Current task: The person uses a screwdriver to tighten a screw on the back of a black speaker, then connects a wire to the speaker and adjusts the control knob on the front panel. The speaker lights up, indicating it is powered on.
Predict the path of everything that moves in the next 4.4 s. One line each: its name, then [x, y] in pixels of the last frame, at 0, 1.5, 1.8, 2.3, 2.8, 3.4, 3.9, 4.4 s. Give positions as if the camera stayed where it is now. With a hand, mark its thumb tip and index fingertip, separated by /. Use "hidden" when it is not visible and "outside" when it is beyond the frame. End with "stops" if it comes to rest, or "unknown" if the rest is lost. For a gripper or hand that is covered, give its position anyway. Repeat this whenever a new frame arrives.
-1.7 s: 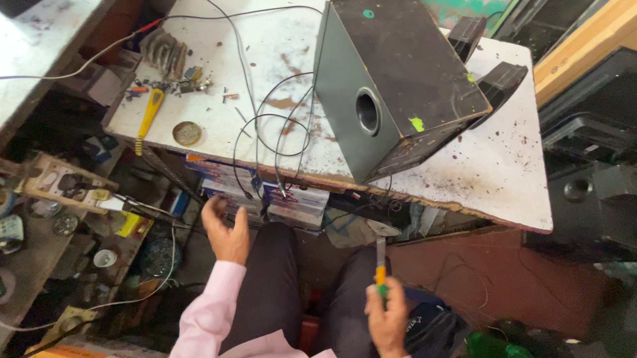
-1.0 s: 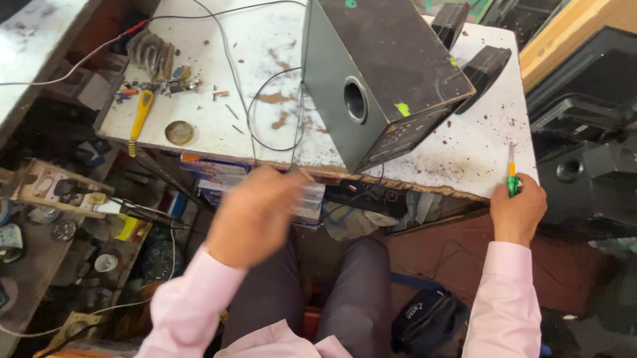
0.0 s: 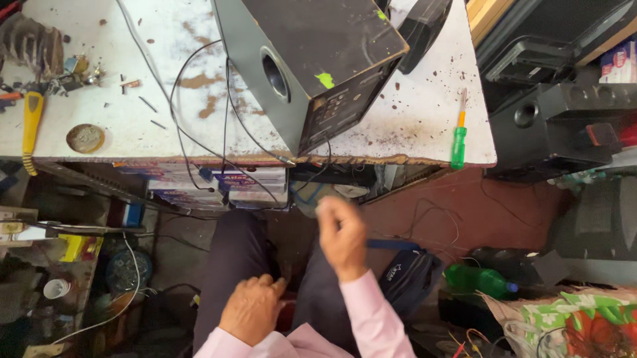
green and yellow screwdriver: [460, 129] [383, 162] [374, 152] [368, 147] [369, 138] [368, 141] [410, 128] [409, 114]
black subwoofer with green stickers: [304, 58] [304, 58] [304, 23] [302, 23] [295, 14] [294, 23] [298, 26] [301, 22]
left hand: [282, 303]/[284, 282] [331, 105]/[298, 36] [343, 102]/[309, 41] [339, 100]/[309, 46] [337, 98]/[313, 48] [340, 96]/[312, 40] [371, 95]/[378, 25] [369, 80]/[372, 30]
right hand: [322, 208]/[323, 203] [377, 184]/[383, 155] [373, 175]/[383, 144] [370, 173]/[375, 139] [393, 179]/[380, 133] [368, 167]/[376, 138] [409, 152]/[415, 124] [408, 148]/[411, 114]

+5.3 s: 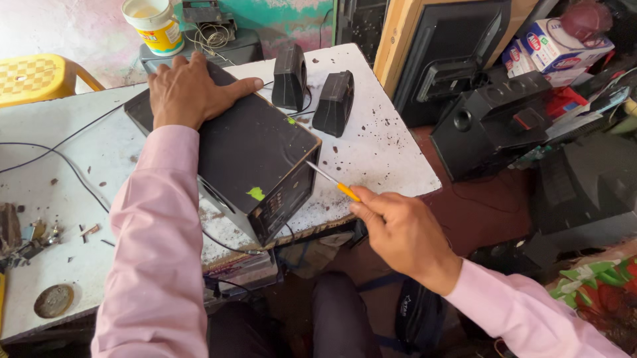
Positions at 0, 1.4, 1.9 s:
green and yellow screwdriver: [345, 190] [355, 202] [348, 202]
right hand: [352, 214]/[351, 190] [363, 221]/[362, 199] [357, 220]/[357, 199]

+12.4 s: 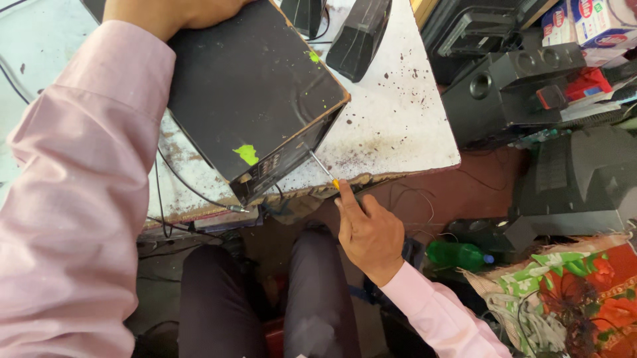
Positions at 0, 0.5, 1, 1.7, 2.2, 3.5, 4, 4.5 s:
green and yellow screwdriver: [335, 183] [350, 194] [280, 242] hidden hidden hidden hidden hidden
thin black cable with metal plug: hidden hidden hidden [208, 235] [166, 296] [256, 306] [255, 320] [251, 321]
right hand: [339, 204]/[340, 181] [349, 212]/[352, 192] [286, 263]/[287, 241] [241, 253]/[225, 236] [225, 321]/[210, 303] [321, 221]/[321, 200] [293, 196]/[292, 183] [283, 174]/[283, 168]

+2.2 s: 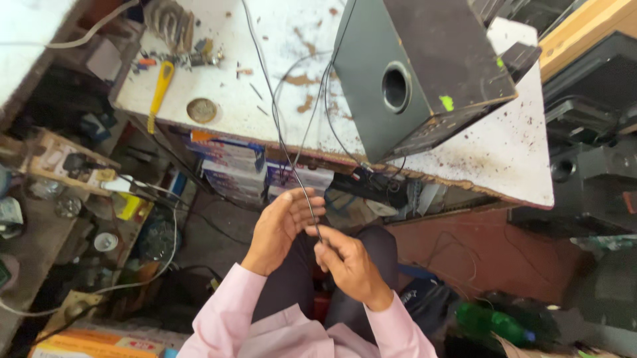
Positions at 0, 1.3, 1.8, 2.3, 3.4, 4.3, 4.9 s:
thin black cable with metal plug: [307, 199] [350, 240] [366, 230] [371, 224] [386, 221] [379, 227] [379, 227]
left hand: [289, 201]/[307, 196] [295, 211]/[280, 215] [378, 118]/[400, 86] [377, 111]/[420, 82] [412, 111]/[424, 85] [321, 117]/[321, 100] [336, 141]/[325, 119]
right hand: [320, 249]/[310, 231] [420, 203]/[425, 187] [413, 170]/[415, 160] [417, 148]/[416, 144] [425, 137]/[429, 137] [371, 180]/[373, 170] [411, 141]/[518, 114]

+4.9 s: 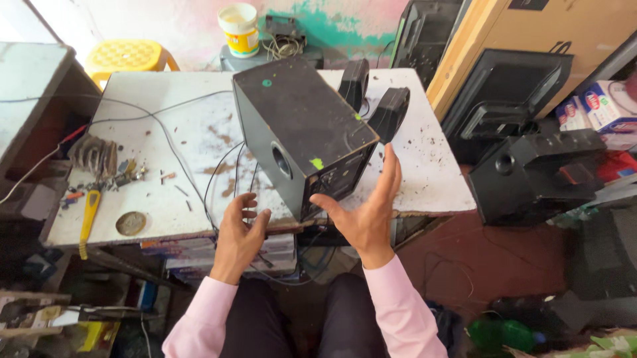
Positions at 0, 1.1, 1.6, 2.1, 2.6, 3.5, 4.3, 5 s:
black subwoofer with green stickers: [302, 134] [346, 155] [338, 145] [339, 148] [339, 148] [334, 149] [338, 147] [342, 148]
thin black cable with RCA plug: [254, 177] [259, 177] [214, 161] [235, 102] [487, 112] [425, 212] [417, 223] [411, 219]
left hand: [267, 210]/[253, 194] [290, 207]/[277, 185] [211, 152]/[212, 154] [247, 28]/[244, 30] [422, 94]/[426, 49] [363, 134]/[343, 100] [369, 133]/[349, 102] [378, 135]/[358, 105]
right hand: [314, 197]/[385, 152] [357, 216]/[414, 163] [338, 208]/[403, 150] [344, 186]/[354, 167] [522, 107]/[500, 112] [397, 221]/[399, 216] [384, 218]/[385, 210] [381, 206]/[380, 208]

